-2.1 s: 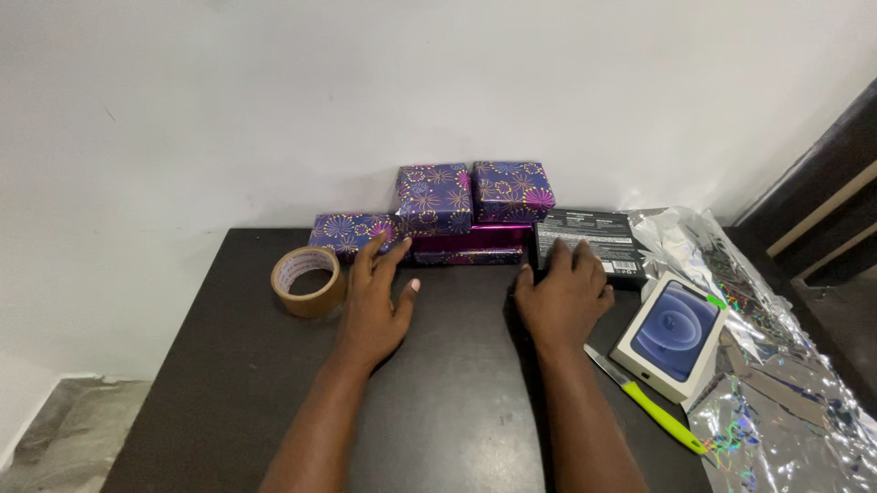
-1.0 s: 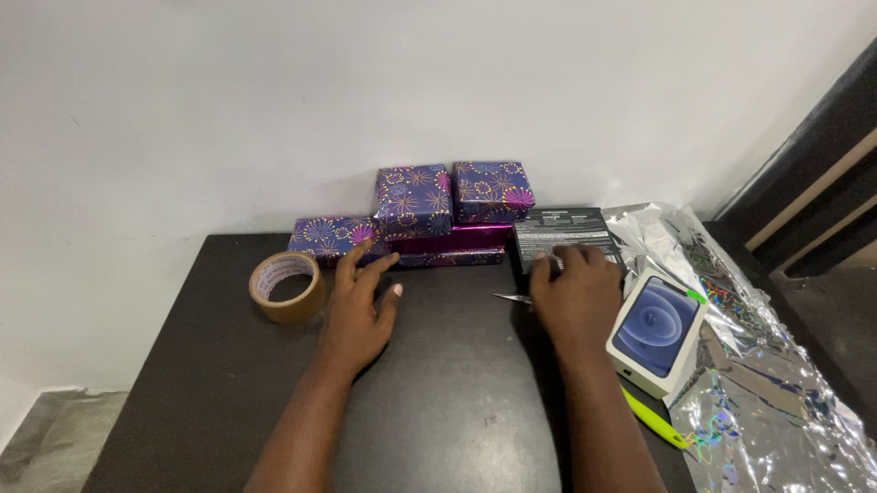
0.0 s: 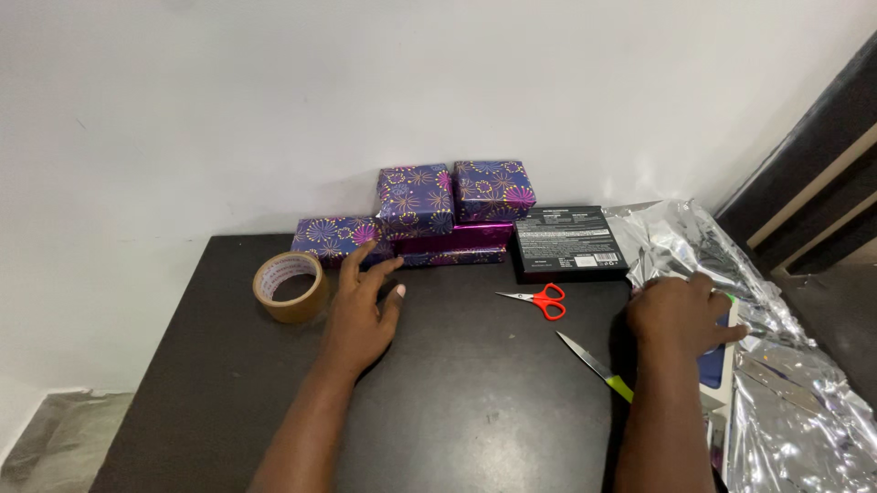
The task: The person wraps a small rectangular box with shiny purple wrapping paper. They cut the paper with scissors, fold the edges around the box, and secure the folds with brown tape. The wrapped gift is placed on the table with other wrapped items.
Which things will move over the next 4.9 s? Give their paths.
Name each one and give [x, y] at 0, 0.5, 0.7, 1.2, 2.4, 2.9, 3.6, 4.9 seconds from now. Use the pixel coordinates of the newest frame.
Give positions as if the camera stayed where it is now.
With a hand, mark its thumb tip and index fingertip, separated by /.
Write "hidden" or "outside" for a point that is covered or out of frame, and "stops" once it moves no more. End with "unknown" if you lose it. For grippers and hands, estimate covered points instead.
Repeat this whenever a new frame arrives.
white iPhone box: [702, 364] [709, 371] [701, 380] hidden [450, 375] [422, 367] [396, 356] [382, 354]
shiny purple and silver wrapping paper: [761, 356] [769, 354] [762, 345] [652, 336] [401, 335] [380, 327] [359, 317] [334, 315]
knife with lime green handle: [617, 385] [617, 385] [617, 385] [617, 385] [617, 385] [617, 385] [550, 414] [598, 340]
left hand: [402, 292]/[398, 260] [401, 290]/[400, 258] [400, 292]/[398, 261] [403, 286]/[397, 264] [289, 268]/[280, 248] [224, 285]/[212, 270] [180, 294]/[159, 287] [154, 325]/[133, 315]
right hand: [642, 295]/[653, 294] [668, 278]/[682, 289] [676, 268]/[685, 283] [566, 314]/[570, 316] [520, 308]/[526, 299] [543, 310]/[551, 306] [535, 406]/[529, 306] [390, 439]/[394, 354]

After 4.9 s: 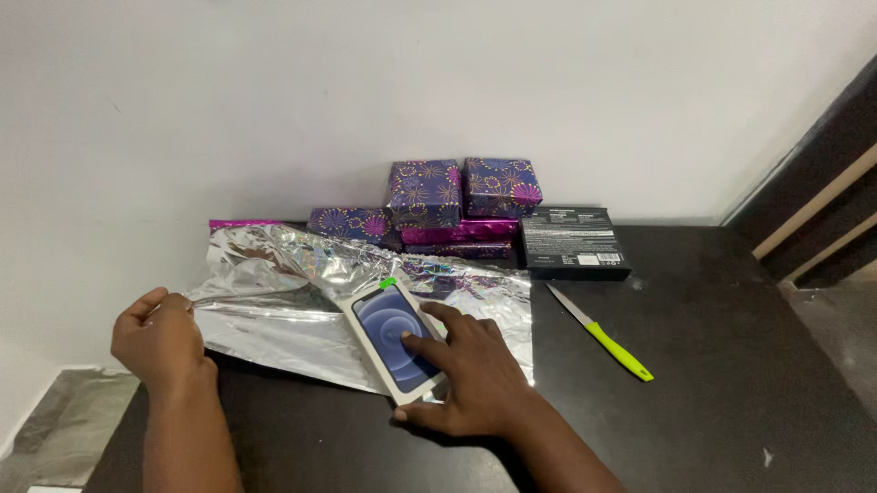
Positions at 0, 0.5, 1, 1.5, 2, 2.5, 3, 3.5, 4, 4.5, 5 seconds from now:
white iPhone box: [396, 340] [427, 331] [433, 337] [433, 337] [421, 338] [426, 337] [441, 335] stops
shiny purple and silver wrapping paper: [349, 304] [341, 320] [336, 335] [327, 341] [317, 358] stops
small red-handled scissors: hidden hidden hidden hidden [498, 293] [536, 300] [545, 301] stops
left hand: [181, 303]/[163, 293] [155, 319]/[145, 311] [133, 329]/[72, 313] [392, 306]/[387, 294] [370, 329]/[362, 300] [378, 325]/[375, 299] [397, 327]/[392, 298] [399, 327]/[390, 299] [383, 320]/[374, 297] [394, 319]/[384, 306] [431, 340]/[413, 300]
right hand: [401, 421]/[407, 341] [411, 398]/[443, 342] [506, 316]/[512, 296] [492, 330]/[518, 295] [495, 322]/[503, 273] [522, 311]/[528, 279] [475, 339]/[467, 307] [511, 319]/[508, 302] [477, 323]/[491, 302] [491, 321]/[504, 308] [485, 333]/[501, 328]

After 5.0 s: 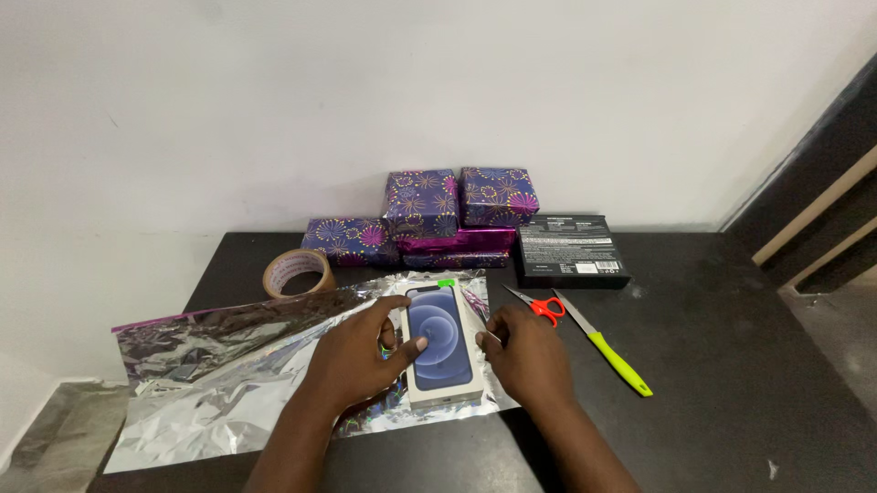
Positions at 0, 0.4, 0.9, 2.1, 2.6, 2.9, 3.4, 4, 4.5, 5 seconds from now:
shiny purple and silver wrapping paper: [311, 366] [309, 368] [308, 368] [305, 372] [303, 375] [299, 374] [302, 374] [304, 371] [315, 395] [368, 402]
left hand: [425, 347]/[407, 306] [424, 348]/[410, 307] [432, 321]/[429, 301] [475, 283]/[454, 277] [452, 282]/[436, 281] [448, 279]/[435, 278] [438, 283]/[410, 264] [452, 306]/[397, 277] [445, 289]/[390, 282] [434, 288]/[409, 223]
right hand: [480, 338]/[495, 334] [463, 327]/[480, 296] [453, 336]/[470, 298] [474, 333]/[493, 305] [474, 333]/[488, 319] [462, 354]/[478, 348] [457, 355]/[473, 350] [458, 355]/[472, 347] [468, 336]/[477, 316] [472, 331]/[472, 299]

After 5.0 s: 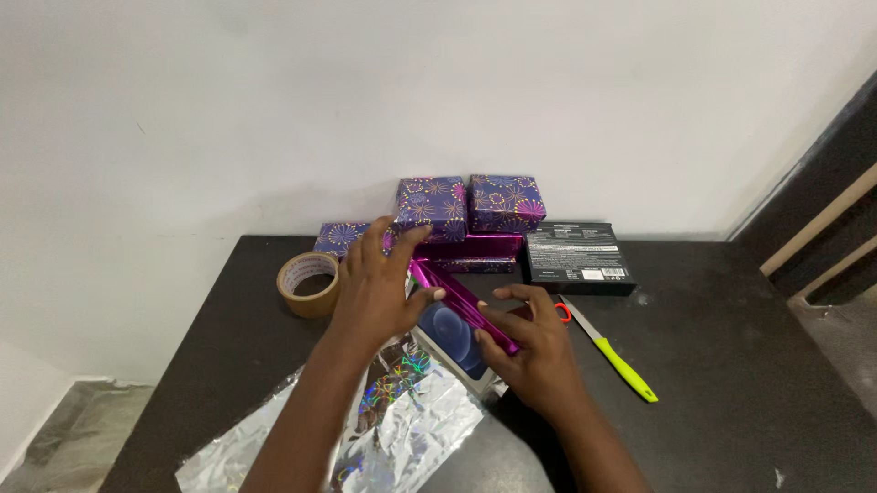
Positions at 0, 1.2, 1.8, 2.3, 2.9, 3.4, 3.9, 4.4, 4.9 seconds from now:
white iPhone box: [455, 337] [451, 315] [455, 325] [456, 317] [452, 306] [453, 307] [455, 308] [455, 316] [456, 323]
shiny purple and silver wrapping paper: [377, 404] [433, 386] [437, 391] [445, 391] [446, 383] [448, 384] [448, 385] [443, 387] [441, 391]
left hand: [443, 294]/[420, 230] [387, 311]/[379, 293] [391, 293]/[378, 284] [436, 322]/[439, 289] [432, 336]/[438, 302] [438, 336]/[438, 307] [440, 353]/[436, 309] [435, 362]/[437, 280] [438, 363]/[430, 271]
right hand: [480, 337]/[481, 305] [496, 321]/[489, 297] [501, 320]/[487, 298] [494, 329]/[480, 299] [477, 352]/[470, 307] [483, 353]/[471, 310] [484, 350]/[482, 317] [488, 346]/[481, 331] [490, 311]/[492, 299]

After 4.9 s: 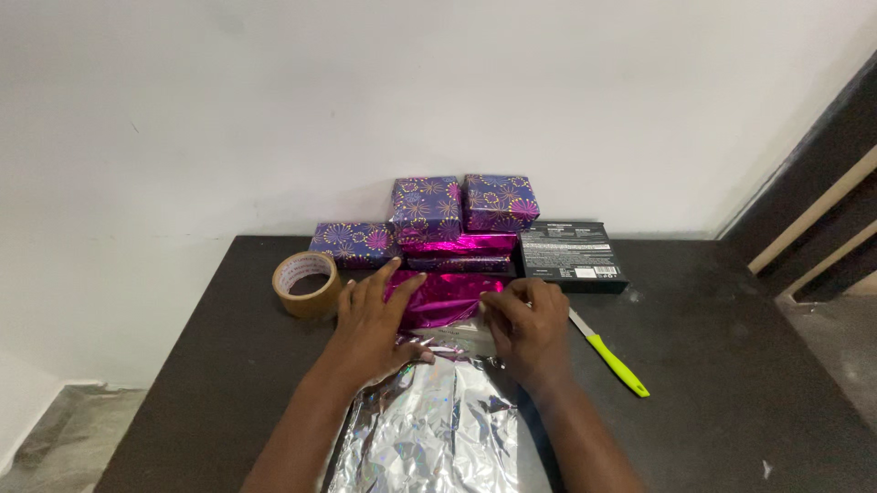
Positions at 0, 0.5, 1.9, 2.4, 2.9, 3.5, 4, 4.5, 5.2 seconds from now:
white iPhone box: [449, 322] [450, 313] [431, 350] stops
shiny purple and silver wrapping paper: [436, 389] [442, 372] [397, 369] [397, 367] [391, 366] [391, 376] [397, 366] [398, 384] [397, 382]
small red-handled scissors: [548, 308] [548, 308] hidden hidden hidden hidden hidden hidden [559, 405]
left hand: [432, 361]/[423, 271] [445, 383]/[425, 328] [376, 402]/[384, 348] [394, 420]/[393, 355] [393, 411]/[391, 352] [391, 419]/[388, 360] stops
right hand: [482, 309]/[485, 297] [480, 318]/[494, 265] [447, 366]/[456, 318] [463, 350]/[454, 319] [517, 311]/[534, 284] [521, 320]/[526, 295] [540, 330]/[560, 316] [545, 318]/[540, 312] [566, 396]/[560, 388]

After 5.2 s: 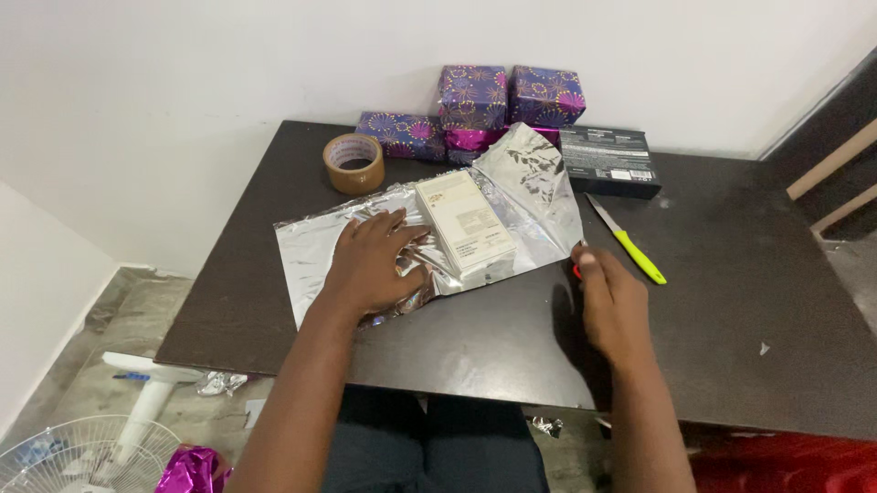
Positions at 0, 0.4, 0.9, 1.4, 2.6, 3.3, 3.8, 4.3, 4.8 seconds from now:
small red-handled scissors: [578, 270] [537, 292] [515, 307] [504, 308] [479, 314] [477, 311] [479, 308] [479, 312] [487, 315]
left hand: [423, 275]/[420, 230] [429, 280]/[430, 257] [444, 309]/[433, 290] [437, 300]/[433, 294] [445, 293]/[438, 292] [449, 299]/[448, 290] stops
right hand: [588, 258]/[581, 258] [529, 340]/[529, 313] [514, 347]/[525, 317] [515, 325]/[522, 328] [492, 308]/[509, 311] [488, 304]/[506, 310] [489, 303]/[503, 311] [491, 303]/[500, 320] [499, 302]/[508, 322]

